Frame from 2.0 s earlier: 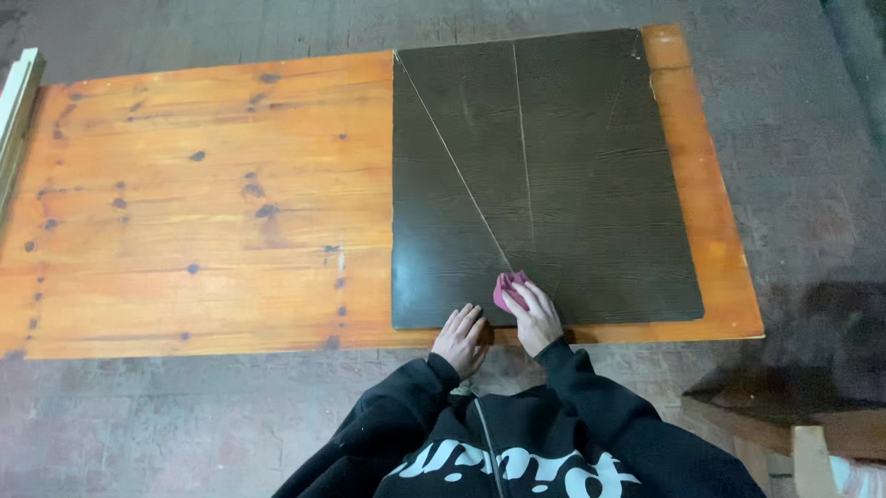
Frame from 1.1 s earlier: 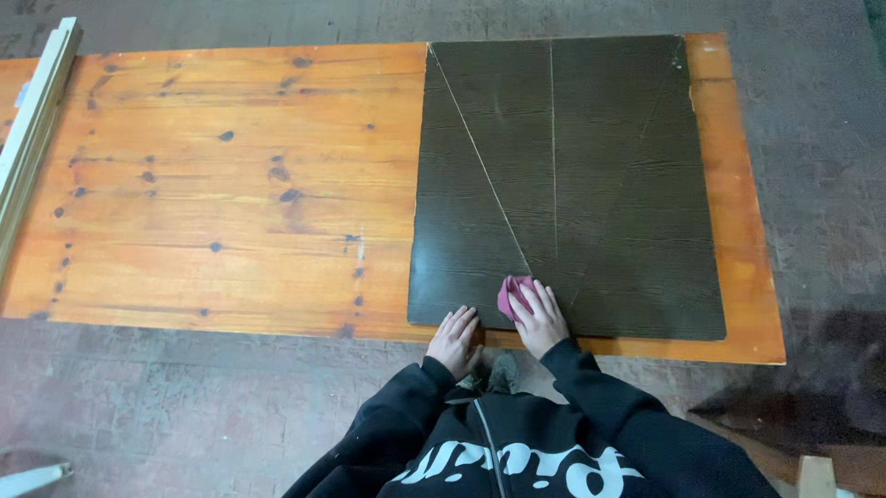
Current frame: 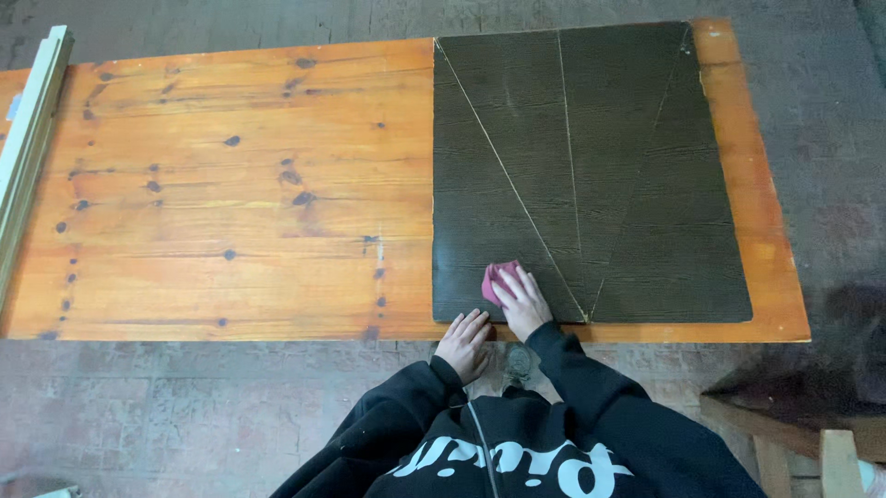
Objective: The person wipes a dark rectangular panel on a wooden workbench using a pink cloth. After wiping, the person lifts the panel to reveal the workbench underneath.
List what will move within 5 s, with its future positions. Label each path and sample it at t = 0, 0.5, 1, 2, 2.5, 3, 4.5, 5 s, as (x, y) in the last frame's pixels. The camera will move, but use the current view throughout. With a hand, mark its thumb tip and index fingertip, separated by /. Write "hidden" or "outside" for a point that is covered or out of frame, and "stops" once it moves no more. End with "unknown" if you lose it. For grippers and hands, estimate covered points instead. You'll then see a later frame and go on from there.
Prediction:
pink cloth: (501, 282) (517, 283) (500, 285) (507, 283) (524, 286) (507, 279) (535, 290) (526, 293)
left hand: (489, 356)/(491, 323) (481, 349)/(482, 317) (487, 340)/(485, 311) (489, 334)/(487, 311) (489, 334)/(488, 309) stops
right hand: (500, 301)/(491, 278) (517, 302)/(504, 282) (501, 304)/(488, 283) (503, 302)/(497, 278) (520, 307)/(514, 284) (503, 299)/(497, 275) (530, 311)/(525, 285) (523, 311)/(519, 290)

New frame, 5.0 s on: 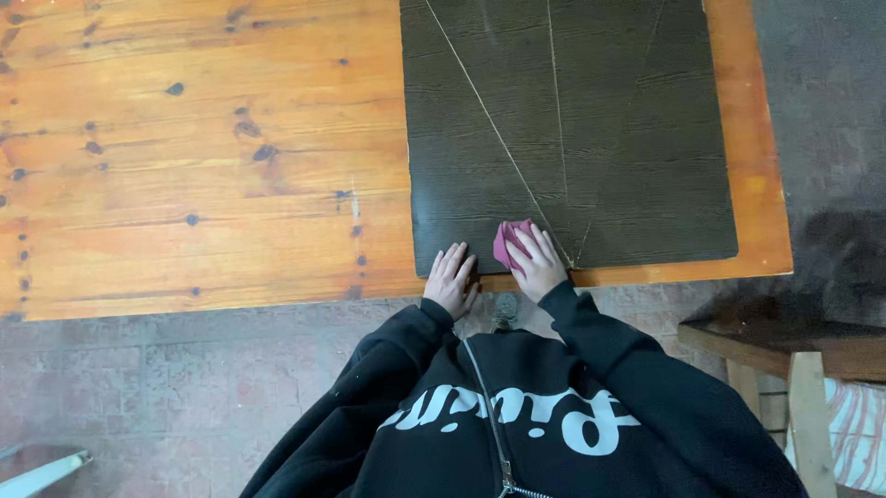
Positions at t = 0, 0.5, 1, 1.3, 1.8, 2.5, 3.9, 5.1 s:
pink cloth: (512, 242) (512, 235) (519, 240) (510, 229) (504, 246) (485, 237) (478, 229) (477, 244)
left hand: (478, 283)/(476, 256) (478, 285)/(477, 256) (475, 285)/(475, 255) (475, 285)/(475, 257) (475, 286)/(476, 258) (474, 286)/(475, 259) (466, 282)/(465, 260) (458, 285)/(457, 262)
right hand: (510, 261)/(504, 240) (507, 255)/(506, 229) (514, 261)/(508, 236) (505, 250)/(501, 224) (502, 265)/(493, 243) (483, 257)/(475, 234) (478, 247)/(471, 226) (479, 266)/(466, 243)

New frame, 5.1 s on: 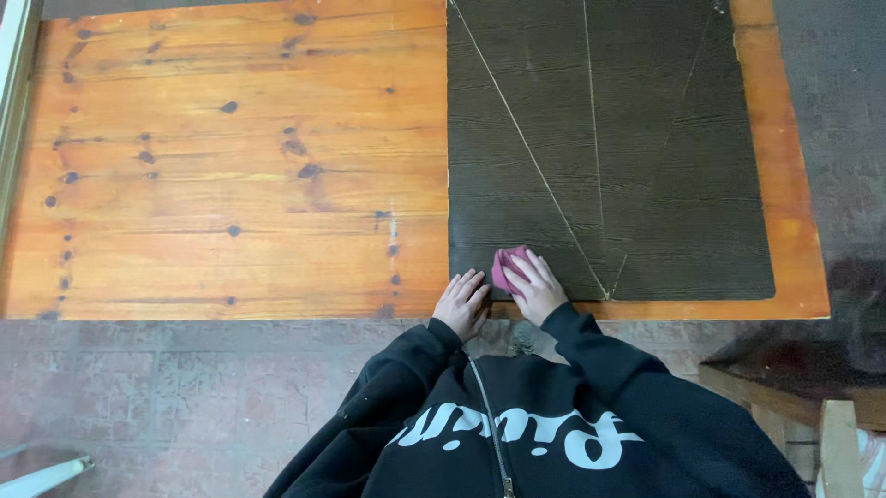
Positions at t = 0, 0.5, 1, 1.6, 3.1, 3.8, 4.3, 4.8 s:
pink cloth: (509, 268) (490, 262) (497, 262) (491, 272) (470, 270) (466, 267) (473, 270) (458, 274)
left hand: (489, 308)/(490, 285) (478, 308)/(481, 285) (464, 309)/(470, 287) (467, 303)/(468, 281) (463, 304)/(455, 274) (452, 303)/(448, 268) (451, 306)/(447, 276) (452, 299)/(448, 281)
right hand: (510, 290)/(499, 267) (489, 280)/(482, 258) (493, 283)/(487, 260) (491, 294)/(479, 270) (473, 290)/(460, 269) (466, 289)/(456, 265) (474, 294)/(461, 271) (461, 298)/(447, 275)

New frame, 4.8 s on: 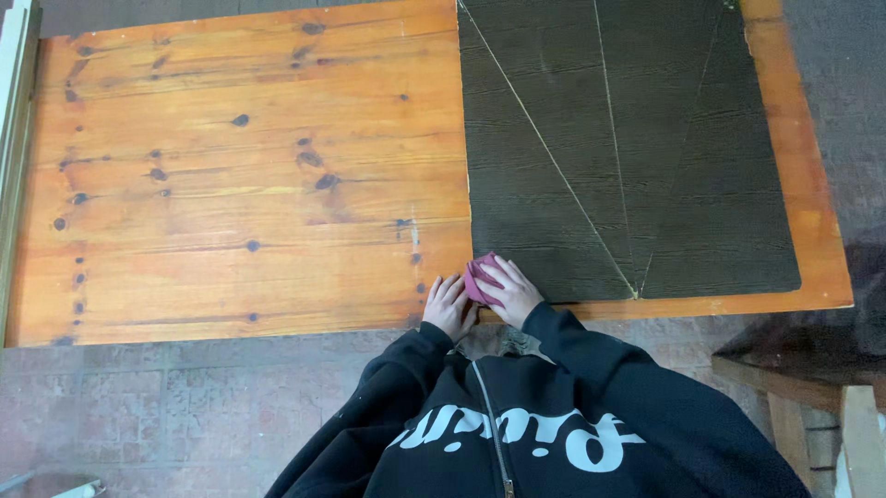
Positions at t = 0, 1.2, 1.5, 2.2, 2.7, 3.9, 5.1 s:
pink cloth: (483, 278) (500, 274) (490, 261) (500, 260) (503, 268) (516, 261) (528, 264)
left hand: (480, 303)/(474, 285) (480, 308)/(471, 276) (480, 308)/(471, 276) (480, 310)/(471, 273) (480, 309)/(471, 271) (494, 316)/(493, 281) (495, 314)/(492, 281)
right hand: (487, 301)/(473, 279) (501, 299)/(489, 276) (490, 284)/(480, 262) (499, 285)/(490, 261) (502, 290)/(492, 267) (512, 282)/(506, 257) (524, 286)/(516, 262)

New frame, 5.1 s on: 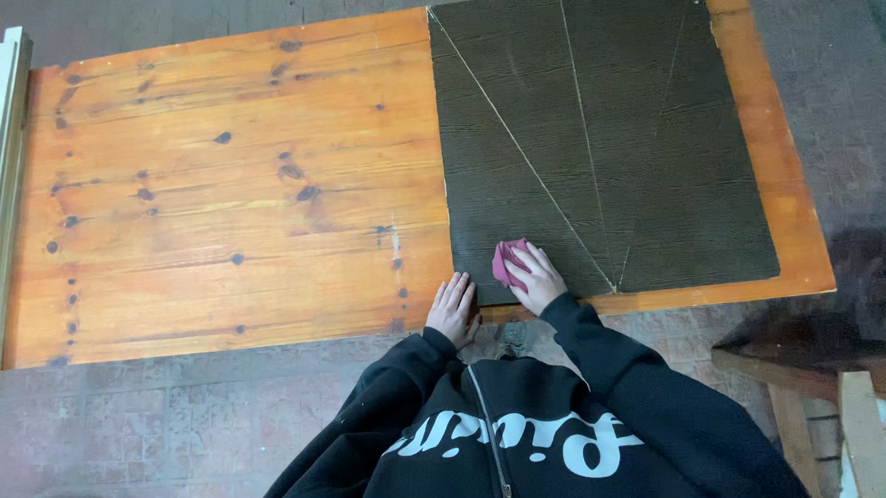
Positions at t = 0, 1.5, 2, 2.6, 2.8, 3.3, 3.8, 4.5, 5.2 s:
pink cloth: (511, 263) (527, 261) (527, 261) (541, 249) (544, 257) (546, 254) (557, 254) (553, 254) (543, 243)
left hand: (480, 314)/(475, 281) (500, 310)/(498, 276) (509, 307)/(507, 273) (517, 305)/(514, 270) (527, 305)/(521, 270) (537, 311)/(528, 276) (522, 312)/(522, 279) (507, 316)/(512, 284) (529, 287)/(515, 261)
right hand: (508, 285)/(499, 262) (523, 284)/(515, 260) (525, 283)/(516, 259) (538, 270)/(532, 245) (542, 279)/(534, 255) (544, 276)/(537, 250) (551, 275)/(546, 251) (545, 273)/(544, 249) (541, 266)/(533, 240)

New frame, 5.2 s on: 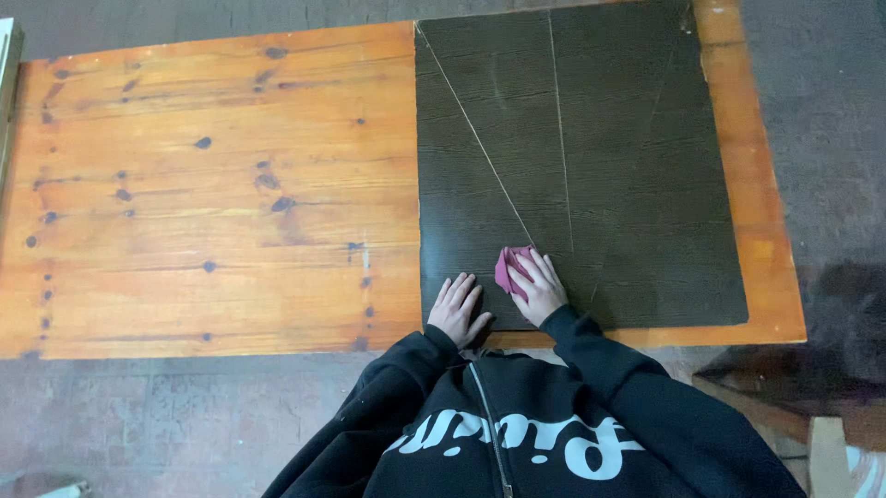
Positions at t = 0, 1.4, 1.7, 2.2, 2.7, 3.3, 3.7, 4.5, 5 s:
pink cloth: (514, 268) (501, 262) (489, 253) (490, 260) (480, 264) (472, 257) (480, 258) (469, 262) (466, 270)
left hand: (493, 314)/(482, 286) (472, 315)/(472, 289) (473, 315)/(471, 290) (471, 318)/(470, 291) (471, 318)/(470, 292) (471, 316)/(470, 291) (465, 314)/(462, 290) (458, 316)/(454, 291) (454, 317)/(450, 292)
right hand: (510, 291)/(503, 265) (495, 283)/(491, 257) (485, 274)/(482, 249) (485, 283)/(479, 257) (478, 286)/(470, 260) (469, 276)/(461, 253) (477, 278)/(468, 255) (468, 282)/(458, 260) (466, 290)/(454, 268)

